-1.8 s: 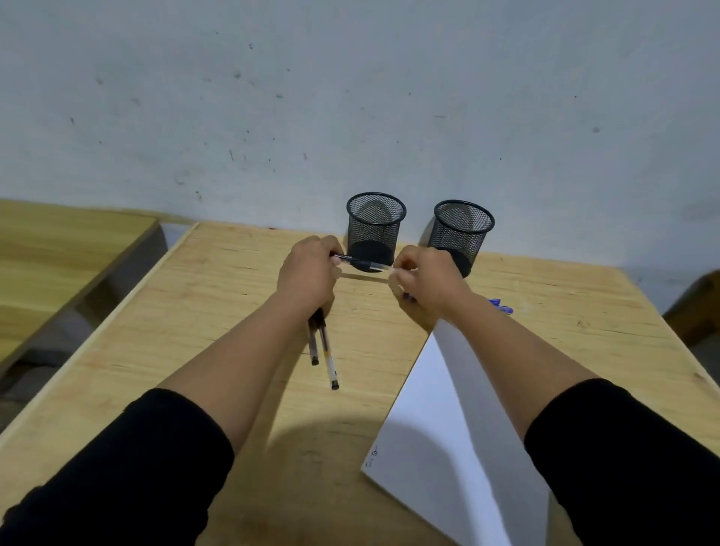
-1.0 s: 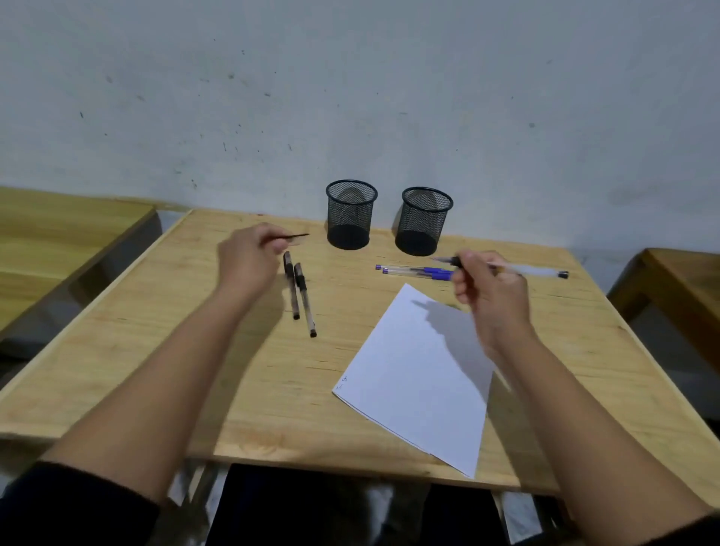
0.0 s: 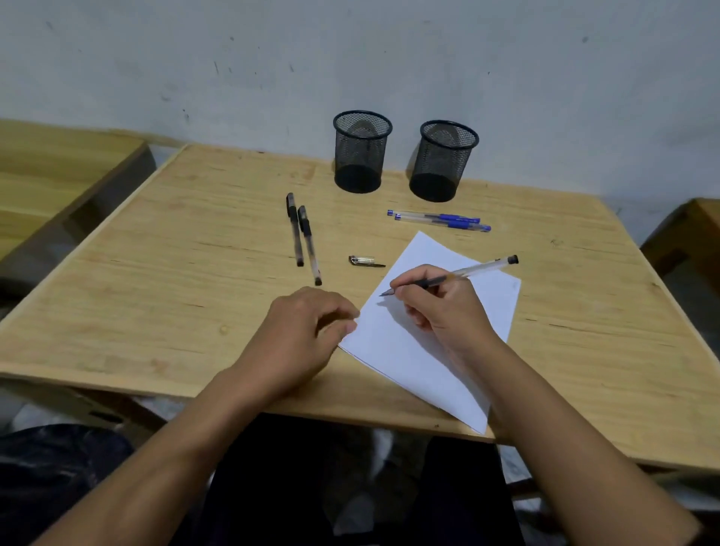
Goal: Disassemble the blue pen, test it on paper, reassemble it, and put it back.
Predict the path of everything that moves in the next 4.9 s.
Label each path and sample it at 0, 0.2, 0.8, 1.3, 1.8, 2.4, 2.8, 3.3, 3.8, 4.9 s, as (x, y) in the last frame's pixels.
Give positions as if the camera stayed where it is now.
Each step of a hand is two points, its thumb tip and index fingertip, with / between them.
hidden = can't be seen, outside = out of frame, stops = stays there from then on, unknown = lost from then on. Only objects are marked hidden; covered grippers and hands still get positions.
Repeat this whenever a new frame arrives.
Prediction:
black gel pen: (450, 277) (426, 281) (400, 291) (404, 290) (404, 288) (465, 260) (469, 246) (463, 242) (455, 240) (325, 234)
black pen cap: (366, 261) (366, 261) (366, 261) (366, 261) (366, 261) (368, 263) (382, 258) (392, 257) (388, 251) (325, 203)
left hand: (351, 321)/(359, 317) (344, 328)/(352, 323) (343, 330)/(347, 321) (344, 329)/(348, 321) (343, 329)/(348, 323) (364, 255)/(365, 242) (376, 252)/(377, 249) (381, 254)/(390, 252) (375, 246)/(388, 248) (287, 238)/(280, 223)
right hand: (398, 287)/(392, 288) (382, 295)/(379, 307) (363, 316)/(359, 324) (365, 314)/(365, 321) (368, 311)/(367, 319) (419, 259)/(415, 259) (430, 245)/(431, 252) (421, 242)/(424, 251) (421, 236)/(424, 239) (326, 230)/(328, 205)

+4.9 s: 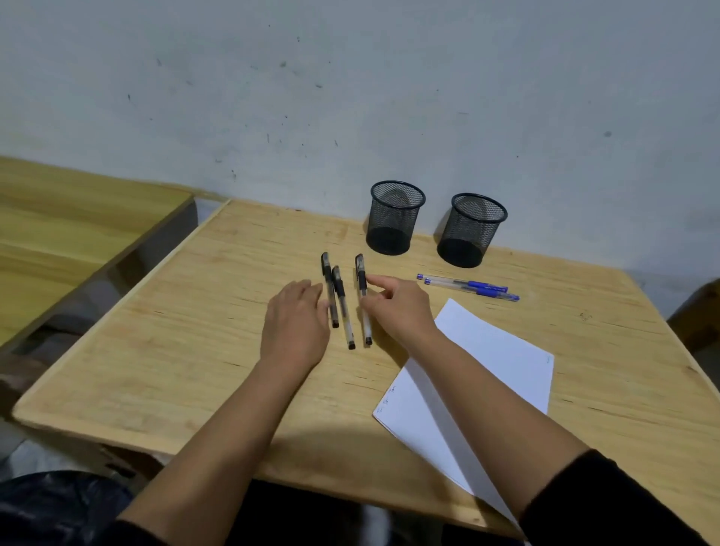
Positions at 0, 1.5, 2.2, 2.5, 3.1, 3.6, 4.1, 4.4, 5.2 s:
blue gel pen: (471, 289) (472, 288) (476, 285) (519, 265) (506, 297) (590, 305) (511, 319) (496, 341) (445, 352)
blue pen cap: (506, 296) hidden hidden (476, 290) (447, 291) (385, 275) (416, 316) stops
left hand: (322, 298)/(315, 281) (441, 286)/(448, 282) (457, 271)/(459, 255) (487, 298)/(483, 279) (437, 290)/(449, 287) (371, 276)/(376, 272) (409, 309)/(414, 295) (391, 378)/(396, 370) (384, 396)/(392, 389)
right hand: (362, 293)/(363, 268) (494, 297)/(493, 293) (497, 298)/(486, 289) (495, 276)/(500, 279) (470, 286)/(472, 296) (548, 294)/(552, 299) (477, 310)/(468, 311) (441, 349)/(446, 352) (407, 375)/(404, 384)

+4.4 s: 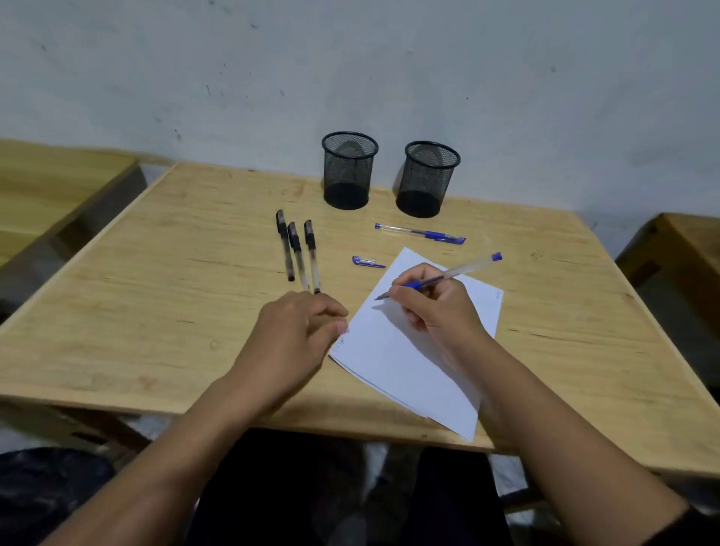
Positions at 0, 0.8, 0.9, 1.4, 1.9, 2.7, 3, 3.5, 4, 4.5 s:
blue gel pen: (440, 277) (391, 295) (391, 295) (394, 291) (395, 290) (475, 264) (468, 253) (472, 247) (459, 258) (394, 252)
blue pen cap: (367, 262) (367, 262) (367, 262) (367, 262) (367, 262) (373, 265) (375, 257) (386, 254) (397, 266) (361, 215)
left hand: (343, 321)/(348, 314) (338, 340)/(347, 333) (339, 340)/(346, 335) (339, 337)/(348, 331) (340, 337)/(347, 332) (367, 257)/(364, 251) (369, 252)/(370, 248) (379, 251)/(383, 247) (382, 265)/(393, 264) (353, 212)/(370, 203)
right hand: (391, 290)/(394, 291) (360, 318)/(358, 327) (361, 319)/(357, 327) (364, 318)/(361, 326) (364, 314)/(364, 321) (440, 258)/(424, 258) (432, 252)/(431, 256) (433, 244)/(436, 252) (414, 254)/(416, 263) (409, 277)/(406, 269)

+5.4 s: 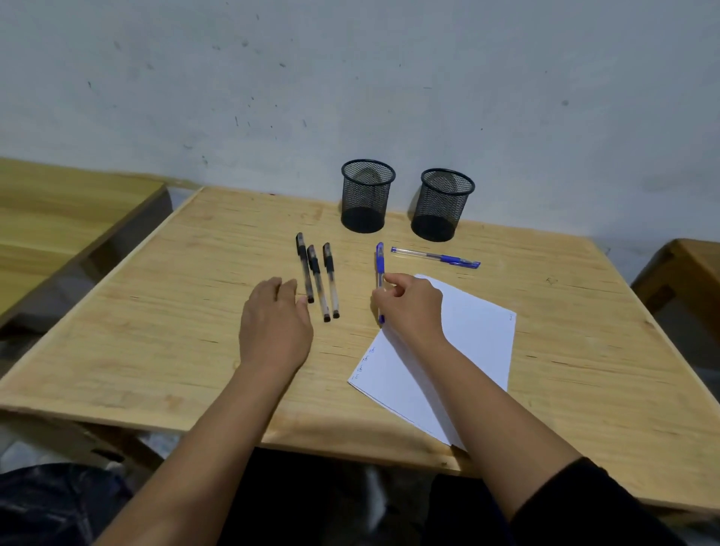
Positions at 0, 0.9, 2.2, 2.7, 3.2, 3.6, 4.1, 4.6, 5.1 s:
blue gel pen: (435, 257) (432, 255) (474, 218) (428, 257) (440, 270) (520, 262) (459, 288) (458, 312) (446, 309)
blue pen cap: (468, 263) hidden (506, 188) (400, 236) (383, 271) (287, 249) (350, 329) (348, 334) (346, 340)
left hand: (299, 297)/(288, 281) (388, 245)/(383, 226) (443, 244)/(451, 242) (397, 217)/(408, 216) (388, 265)/(394, 263) (291, 246)/(297, 244) (351, 326)/(355, 319) (372, 357)/(377, 351) (383, 382)/(386, 364)
right hand: (384, 290)/(386, 275) (442, 269)/(439, 255) (470, 224)/(466, 226) (431, 260)/(423, 260) (410, 266)/(407, 268) (486, 252)/(489, 259) (430, 283)/(418, 279) (415, 319)/(412, 315) (409, 329)/(408, 342)

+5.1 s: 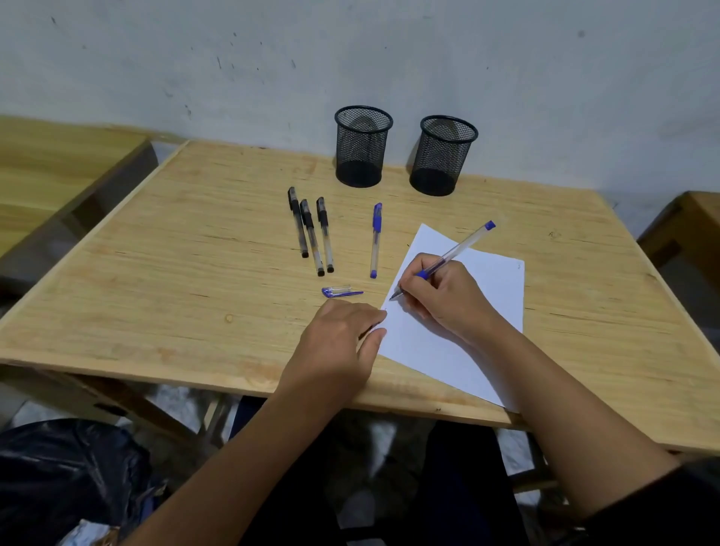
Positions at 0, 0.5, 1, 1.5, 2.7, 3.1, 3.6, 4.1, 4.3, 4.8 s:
blue gel pen: (443, 260) (438, 266) (439, 265) (450, 260) (433, 242) (431, 252) (363, 263) (380, 245) (392, 232) (386, 245)
blue pen cap: (340, 293) (340, 293) (340, 293) (340, 293) (367, 263) (367, 269) (325, 216) (370, 190) (391, 187) (389, 212)
left hand: (378, 333)/(381, 317) (376, 333)/(380, 319) (378, 332)/(380, 317) (369, 320)/(372, 305) (357, 260)/(369, 259) (358, 268)/(371, 267) (326, 213)/(338, 195) (355, 186)/(355, 169) (319, 201)/(316, 189) (290, 236)/(285, 224)
right hand: (404, 282)/(404, 294) (401, 288)/(398, 299) (402, 286)/(398, 297) (412, 278)/(412, 291) (388, 249)/(390, 255) (385, 258)/(385, 263) (370, 279)/(366, 265) (377, 243)/(376, 238) (390, 225)/(388, 226) (385, 233)/(387, 232)

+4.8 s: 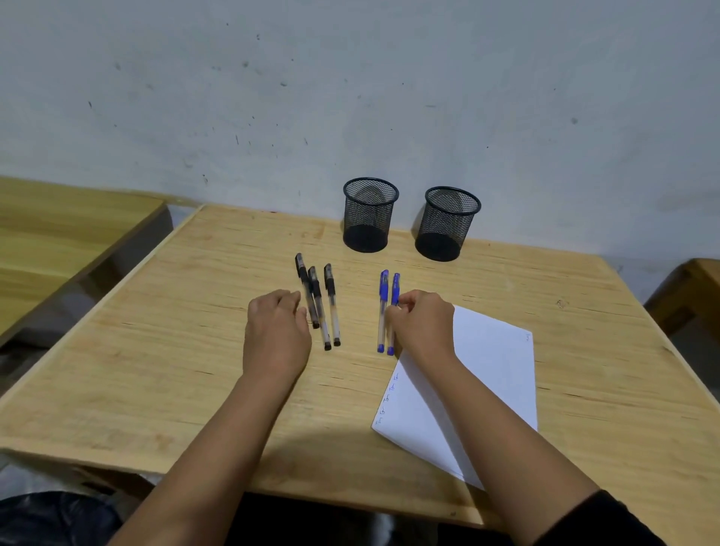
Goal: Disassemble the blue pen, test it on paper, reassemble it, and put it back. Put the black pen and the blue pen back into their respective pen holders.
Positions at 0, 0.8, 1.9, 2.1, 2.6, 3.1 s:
black gel pen: (333, 305) (328, 281) (354, 208) (376, 140) (376, 123) (375, 129)
black pen cap: (328, 274) (330, 271) (360, 178) (376, 112) (373, 96) (372, 106)
blue gel pen: (382, 311) (385, 306) (409, 248) (435, 179) (449, 151) (446, 165)
blue pen cap: (385, 280) (385, 279) (397, 211) (425, 141) (441, 125) (435, 144)
blue gel pen: (394, 314) (393, 312) (414, 257) (440, 193) (453, 169) (449, 180)
blue pen cap: (396, 283) (392, 281) (407, 211) (434, 145) (448, 130) (443, 147)
bunch of black gel pens: (314, 299) (323, 272) (349, 190) (375, 119) (380, 97) (377, 102)
left hand: (298, 306)/(293, 293) (331, 282)/(323, 252) (358, 199)/(344, 165) (377, 136)/(359, 102) (376, 118)/(356, 92) (376, 120)/(356, 96)
right hand: (392, 303)/(394, 301) (382, 287)/(402, 266) (396, 230)/(403, 215) (422, 166)/(431, 153) (439, 152)/(445, 135) (437, 166)/(441, 152)

